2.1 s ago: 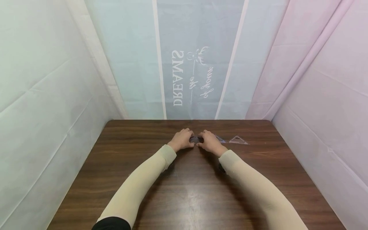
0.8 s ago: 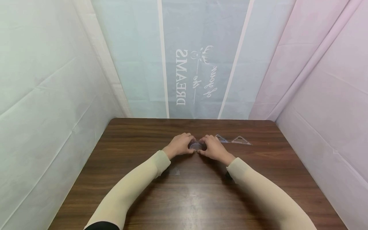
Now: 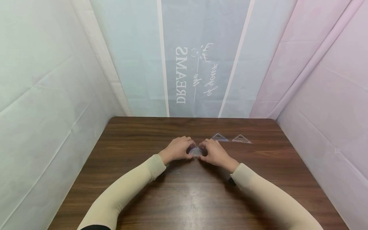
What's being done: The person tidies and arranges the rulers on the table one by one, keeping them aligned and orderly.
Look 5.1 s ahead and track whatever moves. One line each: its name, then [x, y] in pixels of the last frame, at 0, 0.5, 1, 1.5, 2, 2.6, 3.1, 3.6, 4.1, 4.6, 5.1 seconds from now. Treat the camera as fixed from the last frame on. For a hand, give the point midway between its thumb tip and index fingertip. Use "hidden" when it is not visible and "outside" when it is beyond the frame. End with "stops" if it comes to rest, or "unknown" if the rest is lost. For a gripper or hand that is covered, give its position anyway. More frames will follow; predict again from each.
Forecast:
clear purple-tinted protractor: [196, 151] [196, 157] [194, 161] [193, 164] [192, 166] stops
left hand: [197, 153] [197, 158] [196, 162] [195, 165] [193, 168] [193, 170] stops
right hand: [201, 154] [201, 159] [200, 163] [199, 167] [198, 169] stops

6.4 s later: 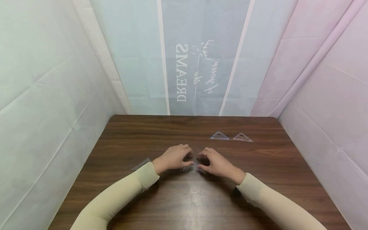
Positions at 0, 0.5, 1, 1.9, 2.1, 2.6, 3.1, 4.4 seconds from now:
left hand: [196, 161] [204, 151] [211, 145] [217, 139] [217, 138] stops
right hand: [201, 163] [212, 153] [222, 145] [225, 138] stops

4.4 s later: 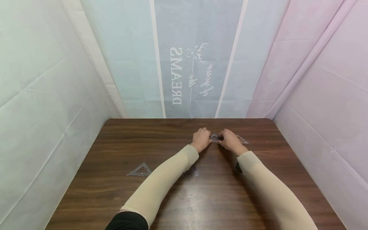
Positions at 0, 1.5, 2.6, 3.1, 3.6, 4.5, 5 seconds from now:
clear blue triangle ruler: [214, 138] [214, 138] [211, 138] [208, 138] [206, 140] [206, 145] [207, 148]
left hand: [215, 139] [215, 141] [210, 139] [208, 138] [206, 140] [206, 145] [207, 148]
right hand: [220, 140] [221, 141] [218, 141] [215, 141] [213, 142] [213, 147] [214, 150]

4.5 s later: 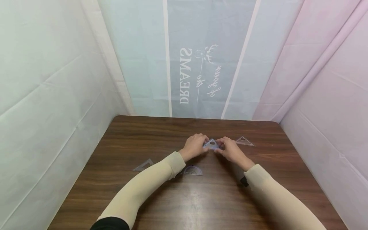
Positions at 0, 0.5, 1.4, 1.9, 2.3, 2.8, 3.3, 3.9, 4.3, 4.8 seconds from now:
clear blue triangle ruler: [212, 145] [213, 148] [215, 157] [215, 162] [217, 166] [216, 170] stops
left hand: [212, 146] [212, 148] [215, 158] [216, 164] [216, 168] [216, 171] stops
right hand: [218, 148] [219, 150] [222, 160] [223, 166] [223, 170] [223, 173] stops

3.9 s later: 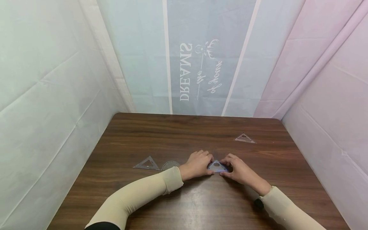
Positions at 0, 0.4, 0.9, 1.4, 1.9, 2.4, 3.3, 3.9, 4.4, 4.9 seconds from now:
left hand: [216, 169] [216, 169] [216, 169] [216, 169] [217, 168] [216, 166] [224, 157] [230, 150] [235, 146] [237, 144]
right hand: [223, 170] [223, 170] [223, 170] [223, 169] [223, 169] [223, 169] [231, 160] [242, 152] [249, 147] [254, 142]

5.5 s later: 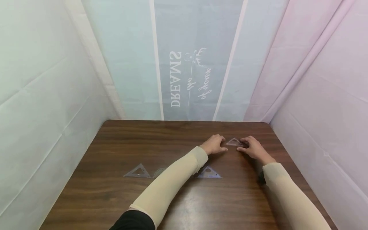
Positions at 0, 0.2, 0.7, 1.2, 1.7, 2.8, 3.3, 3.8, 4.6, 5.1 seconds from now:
clear pink triangle ruler: [235, 142] [235, 142] [235, 142] [233, 143] [233, 143] [227, 144] [227, 145] [228, 148] [230, 157] [233, 164]
left hand: [230, 145] [230, 145] [231, 145] [232, 145] [232, 145] [226, 145] [227, 146] [228, 149] [231, 159] [233, 165]
right hand: [243, 145] [243, 145] [242, 145] [242, 145] [241, 147] [236, 147] [235, 148] [236, 151] [238, 160] [241, 166]

